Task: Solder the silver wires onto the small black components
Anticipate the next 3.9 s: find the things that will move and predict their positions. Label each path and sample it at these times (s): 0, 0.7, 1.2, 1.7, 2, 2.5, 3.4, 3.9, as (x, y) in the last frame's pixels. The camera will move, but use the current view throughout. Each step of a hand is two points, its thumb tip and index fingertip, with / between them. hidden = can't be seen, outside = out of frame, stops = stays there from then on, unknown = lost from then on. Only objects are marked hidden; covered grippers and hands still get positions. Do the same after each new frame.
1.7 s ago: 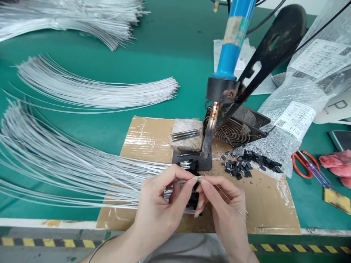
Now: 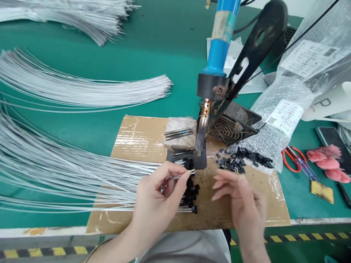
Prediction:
small black component: hidden (238, 173) (223, 175) (198, 178) (194, 175) (195, 176) (195, 179) (198, 172)
thin solder wire: (247, 203) (273, 211) (254, 197) (231, 197) (236, 200) (238, 200) (232, 201) (225, 196)
left hand: (151, 171)/(153, 177) (152, 173)/(155, 179) (152, 173)/(154, 179) (159, 175)/(162, 184) (153, 174)/(155, 181) (154, 175)/(158, 182) (158, 176)/(162, 185) (158, 171)/(161, 179)
right hand: (204, 176)/(186, 173) (210, 174)/(209, 172) (193, 174)/(191, 170) (168, 174)/(167, 175) (180, 172)/(175, 170) (179, 173)/(173, 169) (169, 176)/(160, 168) (191, 178)/(182, 160)

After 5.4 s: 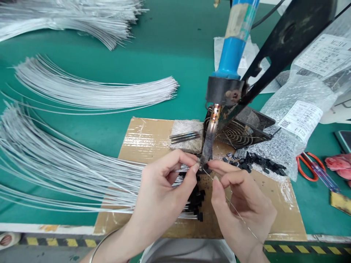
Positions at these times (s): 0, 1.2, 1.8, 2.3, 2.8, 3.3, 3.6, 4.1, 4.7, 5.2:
thin solder wire: (231, 205) (231, 211) stops
right hand: (181, 179)/(184, 191) (178, 182)/(180, 190) (177, 180)/(178, 189) (177, 180)/(179, 188) (178, 182)/(178, 190) (177, 180)/(178, 187) (178, 180)/(178, 188) (178, 180)/(179, 188) stops

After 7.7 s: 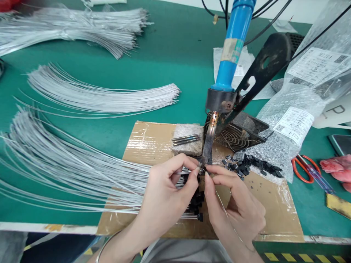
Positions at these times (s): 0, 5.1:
left hand: (162, 167)/(166, 176) (124, 183)/(117, 194)

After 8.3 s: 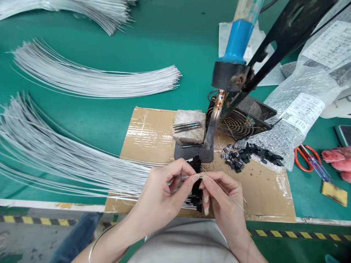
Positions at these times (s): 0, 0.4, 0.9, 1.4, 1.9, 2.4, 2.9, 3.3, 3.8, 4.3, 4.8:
thin solder wire: (230, 193) (231, 191) (232, 191) (232, 193) (232, 192) (232, 191) (231, 192) (230, 192) (229, 188) (222, 189) (221, 189)
right hand: (171, 176)/(167, 179) (172, 176)/(168, 182) (171, 177)/(168, 182) (173, 174)/(169, 180) (174, 174)/(170, 181) (175, 172)/(172, 183) (173, 173)/(169, 181) (173, 172)/(169, 181) (178, 169)/(168, 171) (170, 172)/(167, 176) (172, 170)/(168, 178)

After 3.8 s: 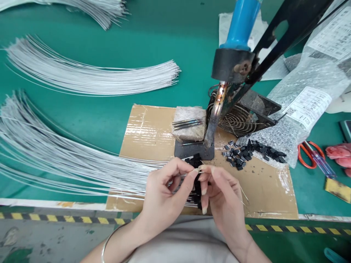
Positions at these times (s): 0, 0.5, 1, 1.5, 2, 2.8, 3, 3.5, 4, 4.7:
thin solder wire: (233, 186) (224, 187) (224, 187) (227, 185) (224, 186) (229, 186) (229, 186) (227, 189) (258, 197) (253, 192)
small black component: hidden hidden hidden hidden hidden hidden hidden hidden (230, 158) (222, 164)
left hand: (160, 168)/(162, 179) (159, 171)/(160, 181) (160, 170)/(162, 180) (158, 166)/(158, 176) (157, 168)/(160, 177) (159, 172)/(162, 179) (158, 171)/(160, 178) (159, 170)/(161, 175) (157, 164)/(158, 169) (157, 166)/(160, 172)
right hand: (179, 167)/(169, 169) (171, 170)/(168, 174) (173, 168)/(169, 176) (176, 166)/(170, 165) (169, 171)/(167, 170) (172, 171)/(170, 176) (172, 172)/(169, 176) (171, 168)/(168, 171) (198, 159)/(198, 159) (189, 165)/(192, 163)

